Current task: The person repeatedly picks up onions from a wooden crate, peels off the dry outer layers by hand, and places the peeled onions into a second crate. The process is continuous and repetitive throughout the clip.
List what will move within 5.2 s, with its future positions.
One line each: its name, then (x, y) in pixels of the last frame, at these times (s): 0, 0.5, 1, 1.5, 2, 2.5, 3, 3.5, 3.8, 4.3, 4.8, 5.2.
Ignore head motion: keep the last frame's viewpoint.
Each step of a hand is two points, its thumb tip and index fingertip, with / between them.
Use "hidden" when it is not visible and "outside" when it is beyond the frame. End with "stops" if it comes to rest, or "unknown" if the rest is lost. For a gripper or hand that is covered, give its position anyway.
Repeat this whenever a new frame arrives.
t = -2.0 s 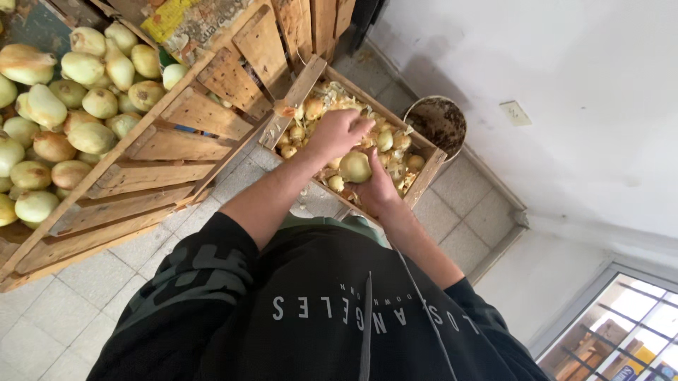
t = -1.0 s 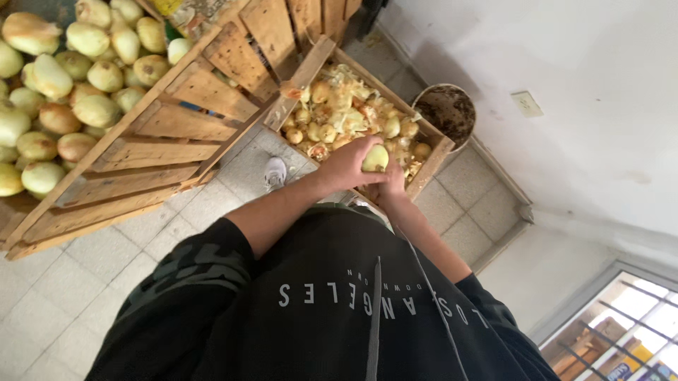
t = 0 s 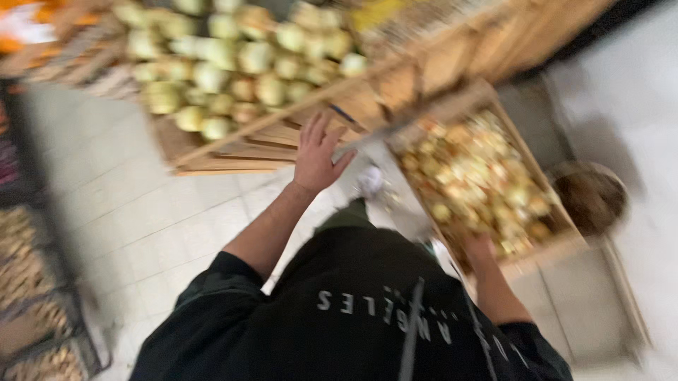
small round onion: hidden (502, 230) (525, 220) (512, 226) (544, 219) (555, 241) (553, 223) (537, 221) (534, 224) (535, 239) (523, 236) (538, 233)
left hand: (356, 152)/(345, 128) (508, 255)/(525, 222) (538, 205)/(549, 221) (553, 211)/(507, 208) (543, 222)/(537, 203) (518, 185)/(524, 187) (547, 241)/(563, 203) (538, 246)/(557, 210) (537, 226)/(545, 208) (521, 241)/(542, 233) (508, 240)/(502, 228) (514, 253)/(537, 236)
right hand: (463, 234)/(471, 234) (560, 217)/(507, 200) (513, 215)/(521, 193) (484, 230)/(503, 202) (506, 221)/(564, 204) (522, 249)/(587, 238) (559, 238)/(580, 215) (569, 228)/(563, 204) (546, 231)/(557, 204) (518, 246)/(554, 224) (512, 247)/(535, 242) (513, 241)/(556, 208)

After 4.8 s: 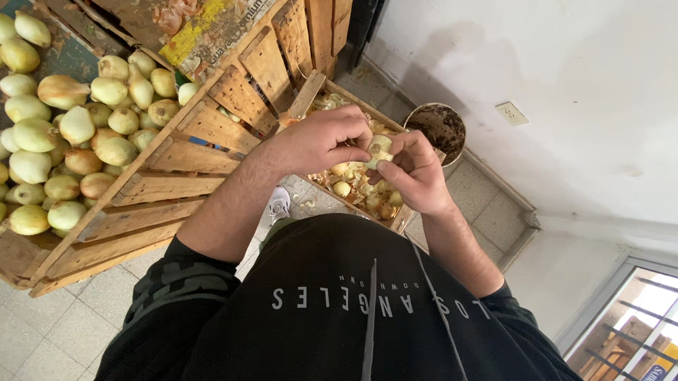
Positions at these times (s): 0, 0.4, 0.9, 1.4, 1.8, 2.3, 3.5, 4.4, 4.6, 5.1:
small round onion: (380, 150) (388, 143) (388, 147) (400, 139) (399, 138) (401, 140) (398, 143) (400, 125) stops
left hand: (369, 156)/(360, 150) (378, 163)/(383, 140) (376, 166)/(372, 153) (378, 157)/(380, 153) (388, 156)/(395, 131) (396, 159)/(400, 134) (384, 149)/(379, 147) (392, 142)/(386, 128) (393, 144)/(387, 123) (384, 130)/(388, 117)
right hand: (382, 166)/(393, 153) (381, 161)/(393, 123) (374, 170)/(394, 130) (390, 156)/(405, 121) (402, 158)/(407, 119) (415, 155)/(405, 120) (418, 144)/(397, 121) (409, 136)/(417, 112) stops

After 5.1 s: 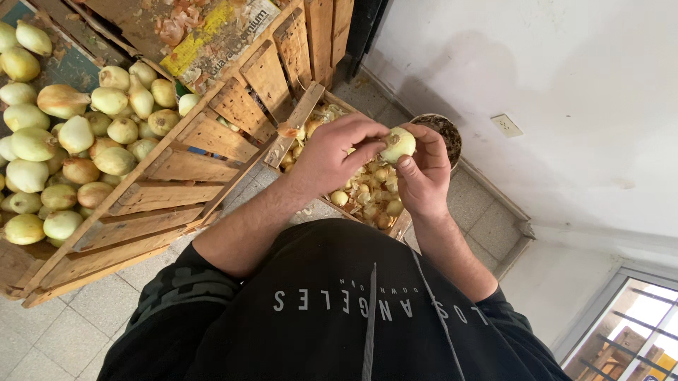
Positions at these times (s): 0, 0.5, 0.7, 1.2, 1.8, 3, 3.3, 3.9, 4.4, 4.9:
small round onion: (397, 145) (397, 147) (406, 137) (400, 146) (412, 143) (405, 158) (401, 147) (392, 158) (386, 174) (326, 163)
left hand: (383, 144)/(387, 133) (380, 137)/(371, 143) (382, 163)/(380, 165) (389, 141)/(388, 139) (385, 140)/(385, 128) (359, 126)/(361, 110) (370, 126)/(385, 115) (374, 141)/(372, 140) (364, 134)/(359, 132) (340, 173)/(333, 152)
right hand: (404, 154)/(413, 129) (398, 155)/(404, 131) (413, 147)/(417, 125) (399, 159)/(413, 133) (417, 155)/(430, 130) (415, 175)/(426, 148) (409, 164)/(420, 141) (394, 175)/(406, 152) (390, 189)/(400, 161) (357, 157)/(363, 162)

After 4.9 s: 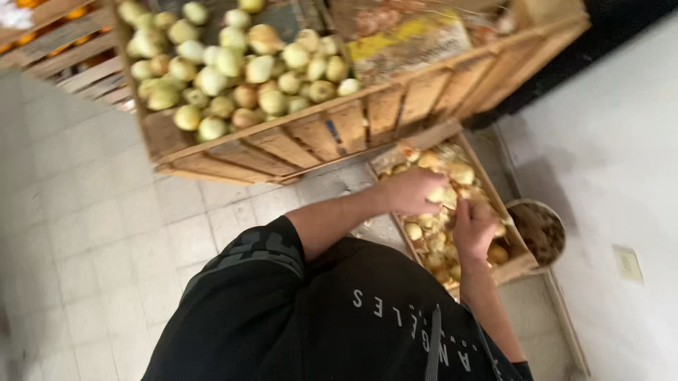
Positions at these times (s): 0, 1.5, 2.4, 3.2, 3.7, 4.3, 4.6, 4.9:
small round onion: (435, 194) (256, 106) stops
small yellow onion: hidden (447, 234) (501, 196) (389, 182) (185, 32) hidden hidden hidden
large yellow onion: hidden hidden hidden hidden (493, 220) (476, 210) (494, 200) (499, 188)
left hand: (441, 210)/(445, 188) (407, 209)/(413, 196) (507, 192)/(509, 201) (407, 184)/(398, 186) (242, 44)/(205, 12) (484, 241)/(499, 192) (509, 210)/(517, 193) (510, 181)/(523, 177)
right hand: (458, 203)/(460, 210) (451, 225)/(450, 229) (499, 206)/(480, 199) (430, 225)/(435, 219) (496, 213)/(499, 218) (495, 205)/(488, 203) (527, 202)/(497, 222) (508, 208)/(509, 183)

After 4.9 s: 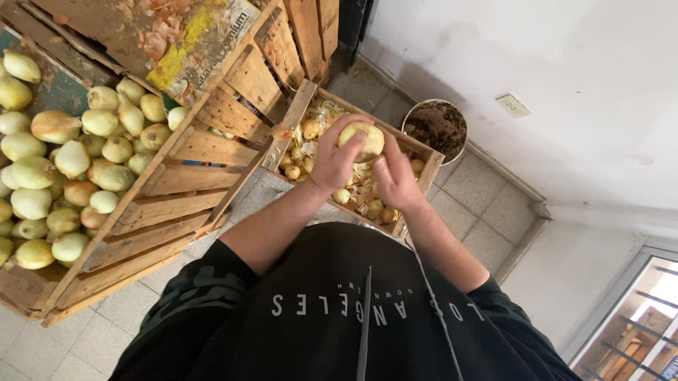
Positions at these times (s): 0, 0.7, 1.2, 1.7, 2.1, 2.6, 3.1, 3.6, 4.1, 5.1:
large yellow onion: (361, 141) (380, 151) (377, 152) (377, 154) (375, 157) (378, 160) (376, 171) (379, 163) (386, 172) (379, 166)
left hand: (363, 131)/(373, 120) (392, 162)/(382, 130) (370, 126)/(368, 143) (393, 169)/(378, 141) (368, 139)/(364, 152) (366, 161)/(368, 154) (367, 161)/(362, 154) (369, 168)/(363, 162) (351, 130)/(339, 130) (366, 145)/(349, 159)
right hand: (377, 154)/(371, 129) (406, 131)/(379, 131) (370, 153)/(377, 135) (416, 130)/(374, 137) (411, 147)/(378, 134) (401, 150)/(380, 130) (358, 202)/(381, 133) (402, 148)/(379, 133) (398, 182)/(403, 146) (363, 191)/(392, 151)

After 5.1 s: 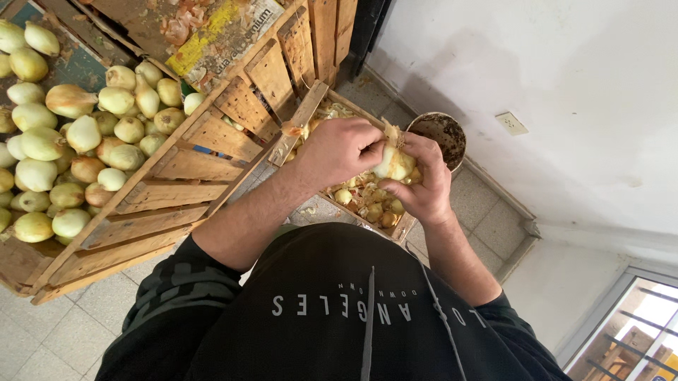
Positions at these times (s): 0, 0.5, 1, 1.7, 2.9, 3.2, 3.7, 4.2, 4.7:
large yellow onion: (394, 161) (393, 160) (395, 154) (401, 149) (401, 160) (398, 154) (377, 141) (414, 143) (404, 150)
left hand: (383, 139)/(366, 151) (377, 139)/(369, 144) (374, 142)/(370, 142) (380, 142)/(371, 144) (359, 107)/(353, 110) (380, 133)/(387, 124) (373, 114)/(370, 121) (381, 139)/(384, 101) (409, 168)/(415, 124)
right hand: (376, 184)/(407, 148) (375, 184)/(408, 149) (373, 170)/(409, 147) (384, 161)/(418, 141) (412, 174)/(421, 142) (412, 165)/(414, 134) (404, 159)/(414, 142) (427, 147)/(419, 118) (428, 137)/(404, 129)

